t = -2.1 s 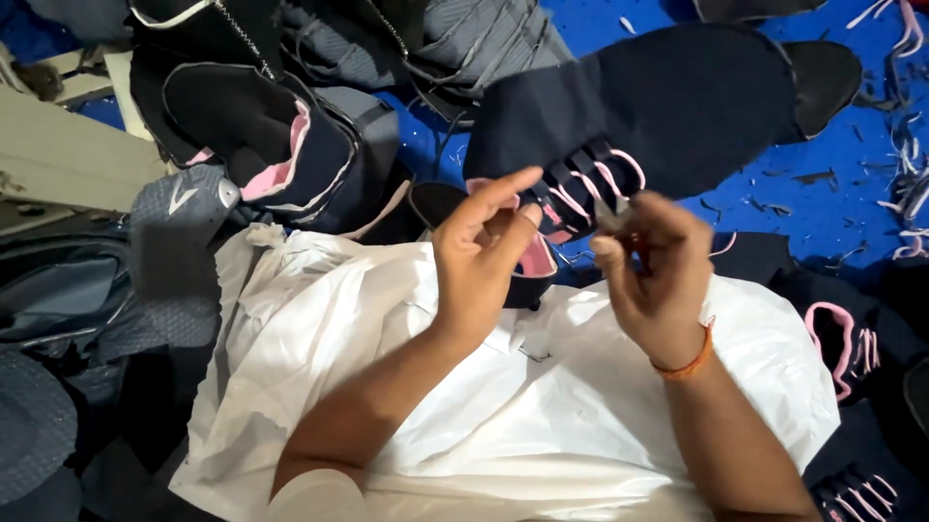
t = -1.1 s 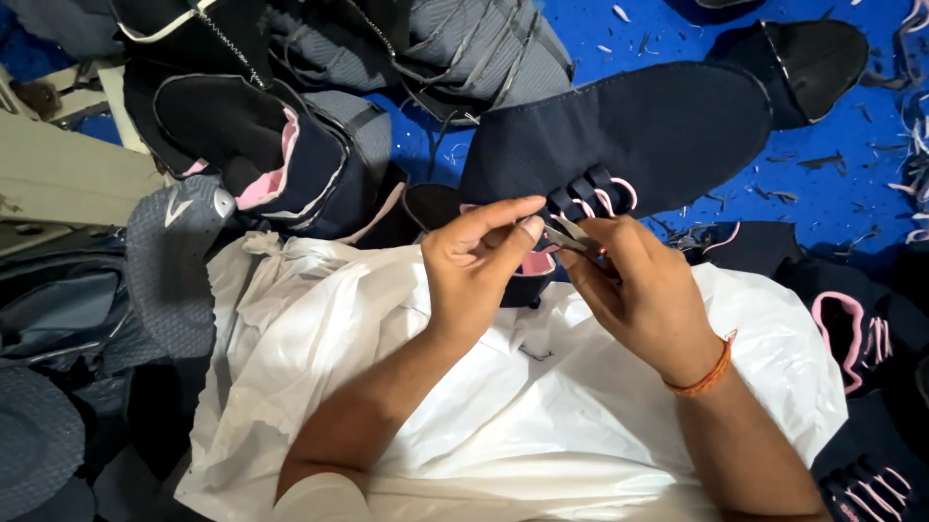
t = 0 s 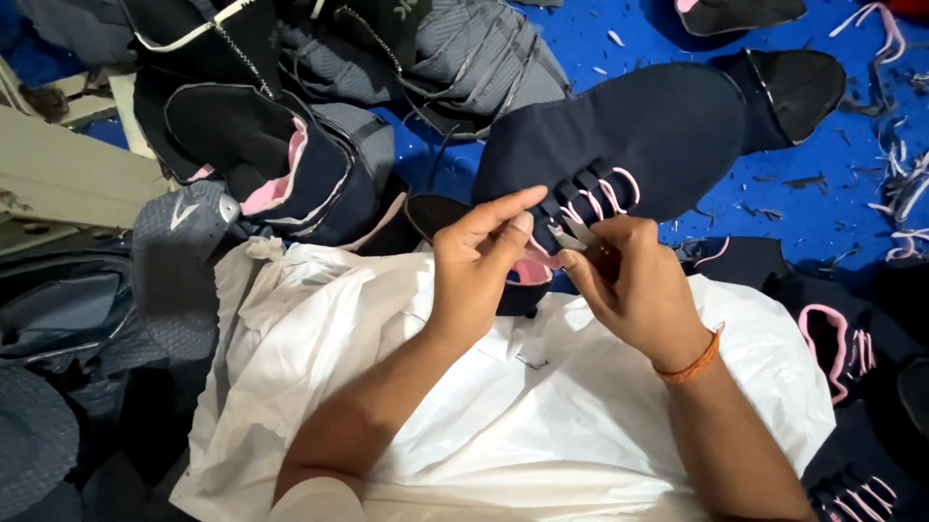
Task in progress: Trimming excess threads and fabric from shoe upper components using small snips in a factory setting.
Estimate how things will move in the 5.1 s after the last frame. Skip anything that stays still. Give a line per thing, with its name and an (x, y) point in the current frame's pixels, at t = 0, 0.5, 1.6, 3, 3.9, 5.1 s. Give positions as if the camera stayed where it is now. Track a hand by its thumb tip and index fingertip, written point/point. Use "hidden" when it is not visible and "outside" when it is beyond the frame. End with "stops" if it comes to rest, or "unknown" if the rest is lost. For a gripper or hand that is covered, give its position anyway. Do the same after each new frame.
small metal thread snips: (581, 239) (578, 243) (563, 250) (644, 198) hidden hidden
navy shoe upper with pink laces: (604, 157) (604, 163) (599, 190) (508, 147) (762, 112) (749, 108)
white plastic sheet: (508, 389) (508, 389) (508, 389) (508, 389) (495, 390) (526, 366)
left hand: (527, 220)/(537, 191) (534, 225)/(547, 201) (537, 250)/(550, 206) (469, 184)/(442, 149) (594, 310)/(608, 279) (626, 250)/(634, 245)
right hand: (565, 259)/(610, 229) (565, 263)/(602, 243) (563, 266)/(585, 247) (592, 202)/(642, 187) (730, 142)/(761, 124) (710, 135)/(739, 122)

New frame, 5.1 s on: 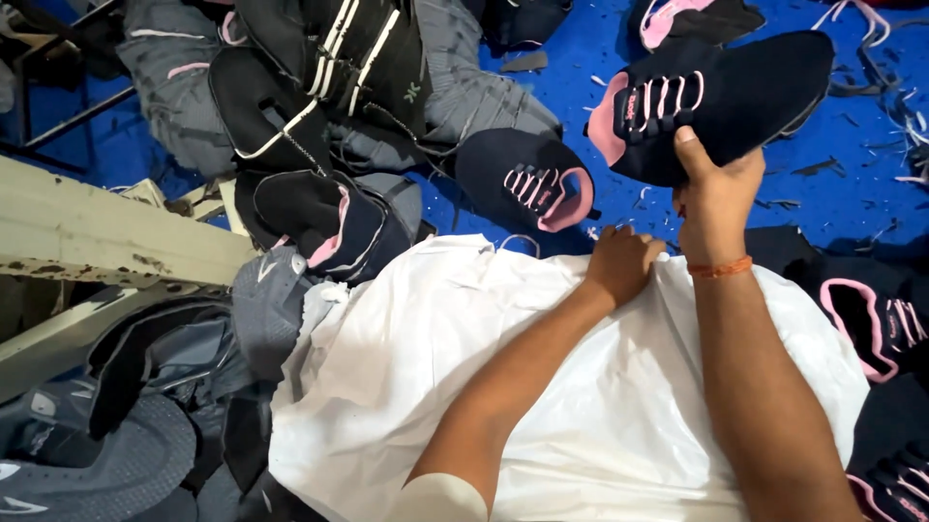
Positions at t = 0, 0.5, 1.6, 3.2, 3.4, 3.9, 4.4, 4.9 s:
small metal thread snips: hidden hidden hidden (715, 136) (724, 148) (745, 172) hidden hidden
navy shoe upper with pink laces: (711, 104) (696, 110) (689, 112) (764, 84) (924, 62) hidden hidden hidden
navy shoe upper with pink laces: (525, 178) (525, 178) (525, 178) (525, 178) (525, 178) (525, 178) (560, 192) (629, 213)
left hand: (649, 257)/(657, 252) (592, 310)/(589, 296) (486, 287)/(483, 261) (697, 436)/(728, 396) outside/(928, 482) (638, 212)/(626, 175) (568, 233)/(575, 227) (529, 273)/(535, 266)
right hand: (681, 134)/(709, 118) (671, 135)/(701, 115) (664, 139)/(696, 113) (691, 141)/(669, 146) (674, 152)/(659, 153) (741, 152)/(715, 157) (659, 176)/(662, 181) (649, 232)/(643, 178)

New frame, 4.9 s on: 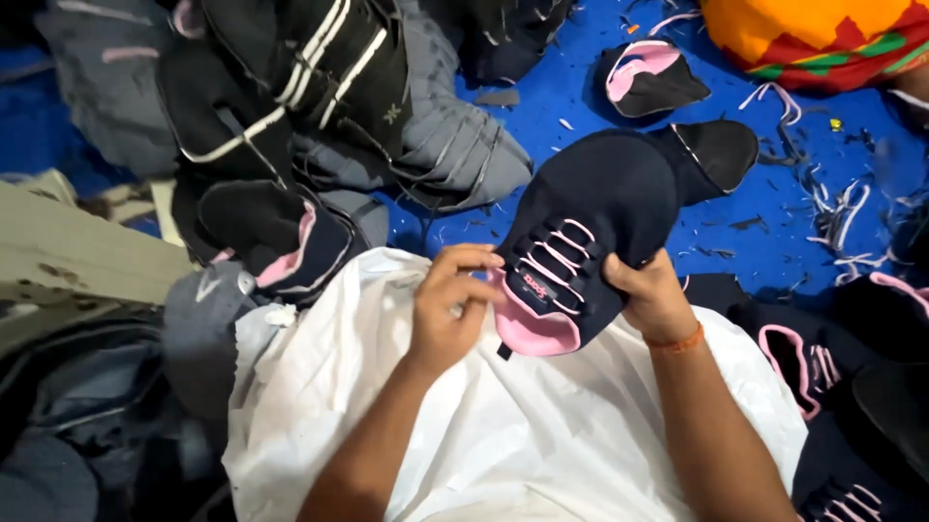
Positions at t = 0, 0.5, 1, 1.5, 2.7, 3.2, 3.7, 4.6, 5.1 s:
navy shoe upper with pink laces: (588, 239) (552, 257) (587, 229) (586, 222) (584, 226) (570, 232) (566, 218) stops
left hand: (484, 293)/(492, 286) (499, 302)/(464, 236) (492, 306)/(477, 248) (520, 309)/(491, 275) (510, 311)/(488, 267) (497, 293)/(482, 259) (549, 315)/(536, 289) (538, 299)/(508, 269) (542, 310)/(504, 275)
right hand: (604, 260)/(600, 208) (596, 280)/(584, 231) (610, 262)/(602, 217) (624, 266)/(614, 229) (617, 273)/(609, 240) (588, 292)/(580, 239) (577, 267)/(575, 226) stops

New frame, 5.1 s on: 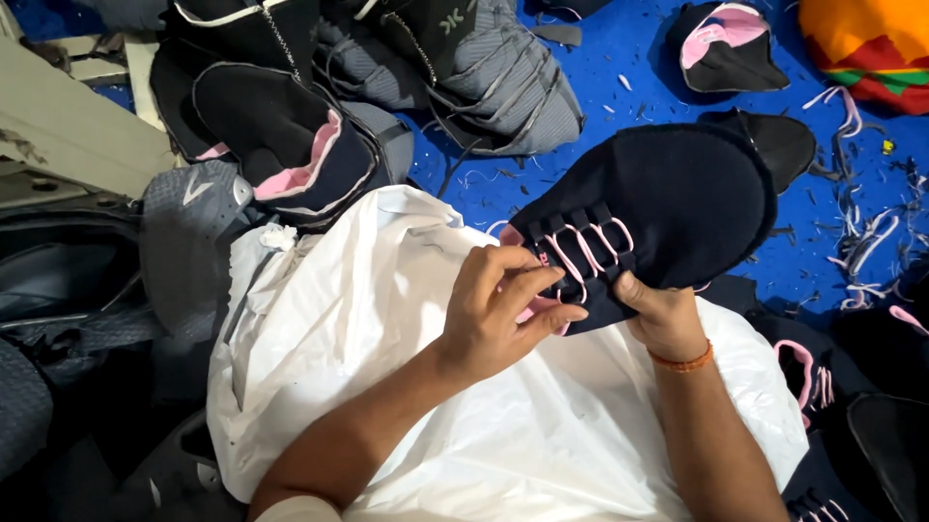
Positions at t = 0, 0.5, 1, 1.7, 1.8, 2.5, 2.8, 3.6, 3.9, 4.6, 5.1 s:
navy shoe upper with pink laces: (642, 225) (629, 235) (604, 244) (600, 245) (600, 248) (604, 243) (597, 251) (598, 247) (596, 245) (590, 255) (606, 247)
left hand: (583, 318)/(557, 272) (566, 340)/(556, 282) (540, 292)/(533, 285) (526, 287)/(532, 275) (526, 290)/(532, 279) (522, 291)/(534, 283) (535, 307)/(529, 301) (533, 293)/(540, 282) (535, 311)/(551, 294) stops
right hand: (620, 277)/(626, 224) (613, 289)/(612, 235) (607, 294)/(598, 236) (609, 295)/(595, 244) (610, 296)/(595, 246) (618, 294)/(602, 250) (608, 300)/(593, 243) (604, 296)/(591, 245) (606, 297)/(588, 246) (602, 303)/(587, 253) (618, 293)/(601, 246)

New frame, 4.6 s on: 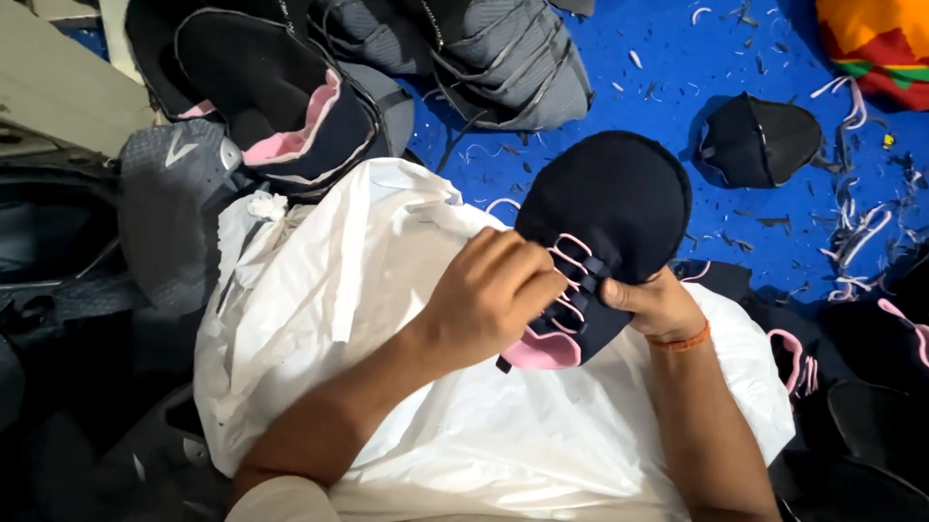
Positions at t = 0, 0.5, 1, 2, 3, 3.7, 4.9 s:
navy shoe upper with pink laces: (595, 244) (612, 236) (599, 243) (625, 239) (629, 249) (610, 278) (551, 204)
left hand: (550, 299)/(553, 288) (546, 304)/(559, 292) (543, 315)/(558, 309) (520, 262)/(520, 248) (521, 273)/(522, 238) (464, 214)/(465, 198) (552, 267)/(549, 231)
right hand: (603, 292)/(589, 239) (621, 282)/(605, 233) (607, 295)/(590, 242) (635, 297)/(623, 241) (632, 306)/(616, 237) (646, 328)/(632, 214) (639, 219)/(632, 250)

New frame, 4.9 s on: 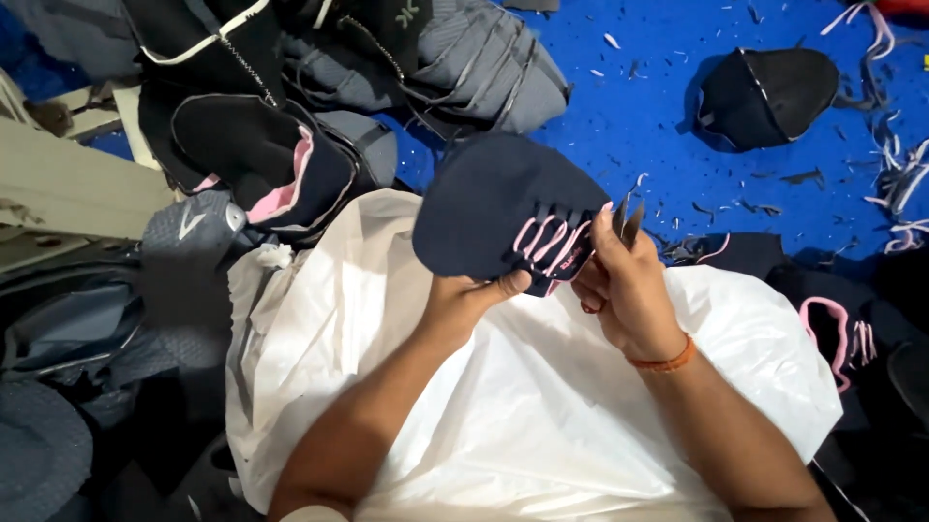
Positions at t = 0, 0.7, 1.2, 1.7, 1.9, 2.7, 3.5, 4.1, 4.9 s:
small metal thread snips: (627, 229) (624, 239) (615, 246) (613, 241) (619, 240) (613, 238) (594, 242) (588, 244) (597, 238)
navy shoe upper with pink laces: (511, 215) (517, 212) (515, 216) (509, 217) (509, 215) (508, 210) (496, 217) (484, 212) (488, 201)
left hand: (523, 276)/(519, 240) (480, 240)/(463, 225) (496, 240)/(484, 240) (485, 230)/(473, 226) (509, 246)/(496, 244) (524, 251)/(511, 247) (518, 243)/(509, 245) (515, 252)/(514, 236) (464, 216)/(401, 174)
right hand: (600, 214)/(601, 246) (579, 233)/(599, 249) (577, 239)/(590, 248) (572, 234)/(583, 252) (575, 233)/(588, 253) (571, 230)/(582, 246) (561, 234)/(567, 251) (561, 242)/(555, 239) (550, 252)/(569, 231)

